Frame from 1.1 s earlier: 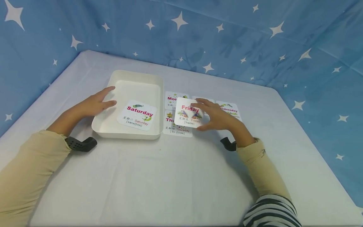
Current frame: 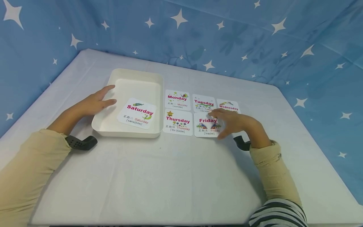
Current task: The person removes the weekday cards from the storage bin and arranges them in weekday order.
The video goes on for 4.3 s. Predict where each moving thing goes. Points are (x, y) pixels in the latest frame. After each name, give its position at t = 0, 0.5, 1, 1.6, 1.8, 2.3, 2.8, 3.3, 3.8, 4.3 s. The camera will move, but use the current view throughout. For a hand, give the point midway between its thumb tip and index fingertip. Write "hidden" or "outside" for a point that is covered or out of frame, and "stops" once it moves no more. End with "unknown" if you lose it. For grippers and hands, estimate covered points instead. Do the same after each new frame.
right hand: (216, 127) (215, 130) (215, 130) (210, 126) (193, 117) (144, 112) (142, 114) stops

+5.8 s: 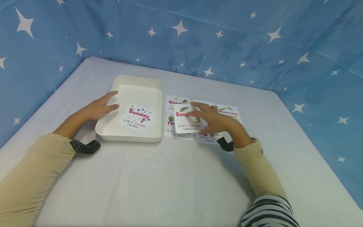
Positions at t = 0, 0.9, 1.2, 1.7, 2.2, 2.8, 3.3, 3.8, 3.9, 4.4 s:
Saturday card: (189, 119) (230, 130) (235, 135) stops
right hand: (196, 125) (236, 136) (241, 140) (243, 139) (242, 138) (199, 121) (143, 112) (139, 116) (138, 117) (138, 120)

